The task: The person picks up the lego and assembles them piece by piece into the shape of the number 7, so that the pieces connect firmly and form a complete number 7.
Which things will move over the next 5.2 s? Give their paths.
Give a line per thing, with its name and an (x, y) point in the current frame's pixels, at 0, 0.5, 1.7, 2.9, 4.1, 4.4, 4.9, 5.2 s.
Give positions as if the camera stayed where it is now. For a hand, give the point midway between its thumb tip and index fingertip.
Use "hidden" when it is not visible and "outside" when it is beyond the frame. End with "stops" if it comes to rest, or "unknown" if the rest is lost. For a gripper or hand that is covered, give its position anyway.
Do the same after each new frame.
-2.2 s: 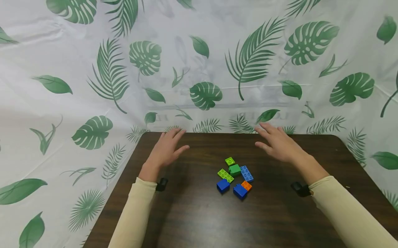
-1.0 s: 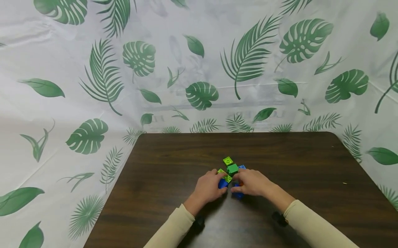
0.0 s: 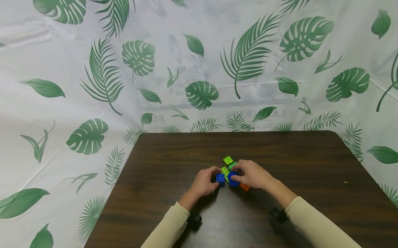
dark blue square brick: (234, 179) (224, 169) (220, 173) stops
green square brick: (233, 166) (233, 166) hidden hidden (232, 169) (235, 161) (237, 156) (233, 155)
right hand: (233, 175) (225, 170) (222, 172) (222, 173) (234, 169) (235, 161) (238, 157) (235, 157)

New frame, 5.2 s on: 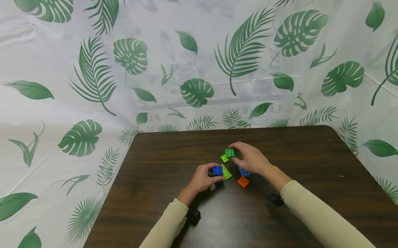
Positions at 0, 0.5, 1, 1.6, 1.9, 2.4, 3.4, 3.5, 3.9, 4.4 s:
green square brick: (230, 153) (218, 162) (217, 166) stops
left hand: (225, 173) (225, 173) (225, 173) (225, 171) (222, 164) (223, 164) (218, 163) (217, 162) (222, 166) (223, 168)
right hand: (232, 155) (220, 162) (218, 167) (219, 167) (219, 167) (219, 167) (227, 172) (227, 174) stops

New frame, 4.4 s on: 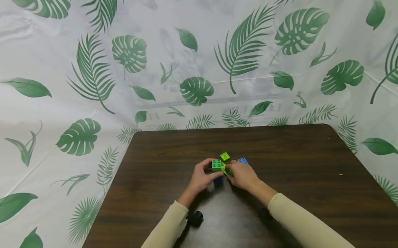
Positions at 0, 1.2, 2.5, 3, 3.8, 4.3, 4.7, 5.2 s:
long lime green plate: (226, 170) (211, 162) stops
right hand: (228, 174) (216, 163) (218, 164) (218, 163) (237, 155) (243, 162) (237, 161) (228, 164)

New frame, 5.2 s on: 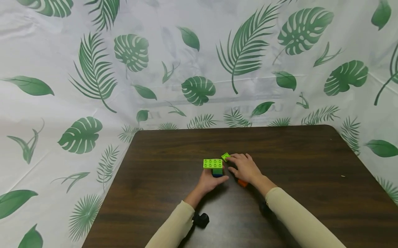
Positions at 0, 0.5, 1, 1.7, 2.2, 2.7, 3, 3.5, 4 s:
small lime green square plate: (226, 156) (229, 162) (232, 168) (218, 197) (197, 177) (197, 164) stops
long light blue brick: hidden hidden hidden (244, 164) (244, 164) (245, 165) (245, 165) (246, 165) (238, 155)
left hand: (226, 169) (215, 172) (208, 176) (220, 196) (200, 176) (197, 162) stops
right hand: (229, 164) (233, 167) (236, 170) (223, 195) (241, 173) (248, 165) (247, 166) (249, 165) (242, 156)

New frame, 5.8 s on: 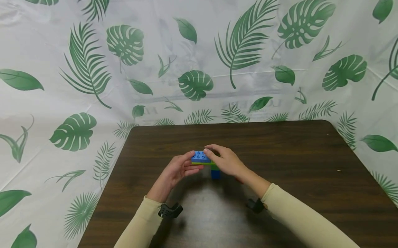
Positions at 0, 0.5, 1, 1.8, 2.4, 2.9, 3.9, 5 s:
orange square brick: (241, 178) (241, 178) (241, 178) (241, 178) (241, 178) (241, 178) (242, 175) (219, 156)
right hand: (206, 150) (206, 153) (206, 153) (205, 153) (205, 153) (208, 151) (240, 175) (217, 157)

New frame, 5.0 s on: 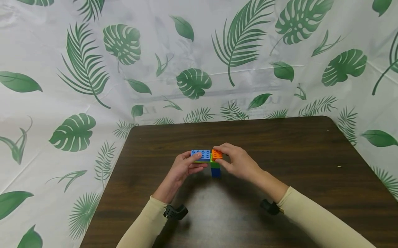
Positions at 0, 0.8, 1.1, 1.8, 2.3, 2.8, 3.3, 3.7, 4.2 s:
dark blue square brick: (216, 174) (216, 174) (216, 175) (216, 175) (216, 175) (216, 175) (220, 180) (227, 182) (229, 183)
dark blue square brick: (216, 170) (216, 170) (216, 171) (216, 170) (216, 170) (216, 171) (219, 172) (226, 171) (228, 171)
green square brick: (215, 165) (215, 166) (215, 166) (215, 166) (215, 166) (215, 166) (219, 164) (225, 161) (226, 161)
long lime green plate: (211, 162) (211, 162) (211, 162) (210, 162) (211, 162) (210, 162) (213, 158) (219, 155) (220, 154)
small lime green square plate: (197, 162) (198, 163) (198, 163) (197, 162) (197, 162) (198, 162) (201, 160) (208, 156) (209, 155)
long light blue brick: (201, 155) (201, 155) (201, 155) (201, 155) (201, 155) (201, 155) (204, 152) (211, 150) (213, 150)
orange square brick: (217, 154) (216, 154) (216, 155) (215, 155) (216, 155) (215, 155) (218, 151) (223, 148) (225, 149)
right hand: (216, 155) (214, 156) (214, 156) (214, 156) (215, 156) (215, 157) (221, 152) (228, 152) (230, 152)

